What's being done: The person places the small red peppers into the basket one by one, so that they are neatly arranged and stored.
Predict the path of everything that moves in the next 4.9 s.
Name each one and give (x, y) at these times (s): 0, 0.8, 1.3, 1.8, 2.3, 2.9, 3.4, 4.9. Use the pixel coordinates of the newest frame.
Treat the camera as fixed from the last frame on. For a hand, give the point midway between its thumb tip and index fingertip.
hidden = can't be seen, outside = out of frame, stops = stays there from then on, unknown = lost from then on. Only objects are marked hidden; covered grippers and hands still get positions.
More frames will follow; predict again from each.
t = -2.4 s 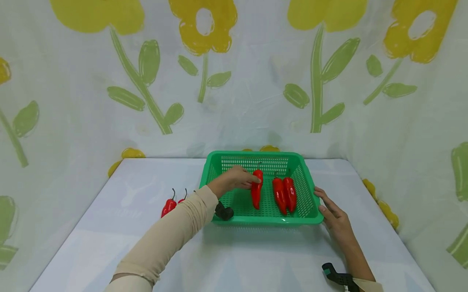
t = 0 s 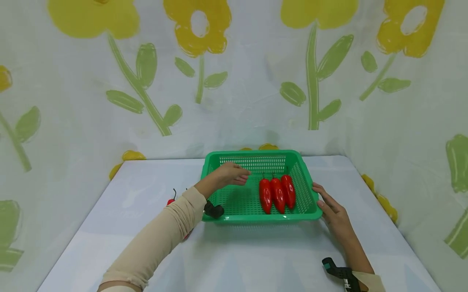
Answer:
small red pepper: (170, 204) (170, 204) (170, 204) (170, 204) (170, 204) (170, 204) (158, 223) (160, 212)
left hand: (247, 174) (227, 174) (212, 175) (188, 180) (174, 191) (165, 200) (162, 208) (166, 202)

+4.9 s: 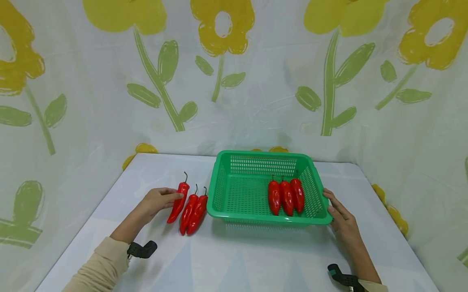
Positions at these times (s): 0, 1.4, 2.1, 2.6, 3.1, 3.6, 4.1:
small red pepper: (179, 202) (199, 186) (216, 185) (228, 180) (237, 180) (245, 182) (254, 185)
left hand: (177, 196) (196, 179) (214, 177) (226, 172) (235, 174) (244, 175) (254, 180)

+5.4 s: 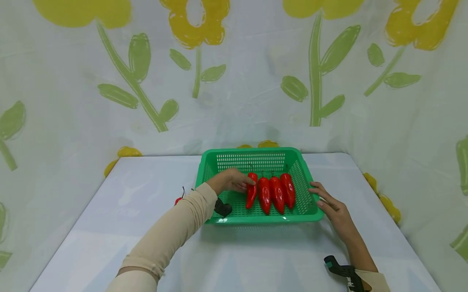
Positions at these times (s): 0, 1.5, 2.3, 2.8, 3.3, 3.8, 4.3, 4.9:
left hand: (251, 183) (243, 174) (221, 172) (207, 172) (188, 175) (175, 184) (168, 197) (168, 207)

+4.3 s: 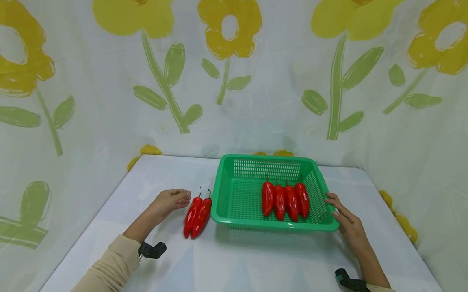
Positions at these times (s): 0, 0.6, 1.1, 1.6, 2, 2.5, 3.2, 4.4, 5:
small red pepper: (192, 216) (192, 216) (190, 216) (190, 214) (188, 207) (194, 200) (209, 191) (242, 184) (253, 185)
left hand: (187, 195) (185, 205) (190, 210) (188, 210) (185, 203) (190, 194) (204, 184) (238, 178) (251, 181)

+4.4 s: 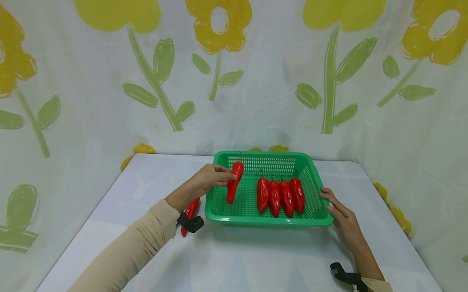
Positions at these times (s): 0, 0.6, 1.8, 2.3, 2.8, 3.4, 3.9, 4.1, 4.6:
small red pepper: (234, 182) (246, 182) (249, 195) stops
left hand: (232, 175) (245, 177) (245, 181) (239, 174) (220, 171) (200, 180) (188, 189) (185, 193) (185, 207)

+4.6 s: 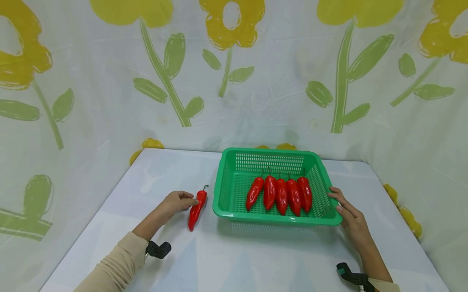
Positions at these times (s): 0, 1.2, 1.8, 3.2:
small red pepper: (197, 208) (201, 190) (228, 175) (246, 190)
left hand: (193, 202) (193, 187) (217, 171) (241, 176)

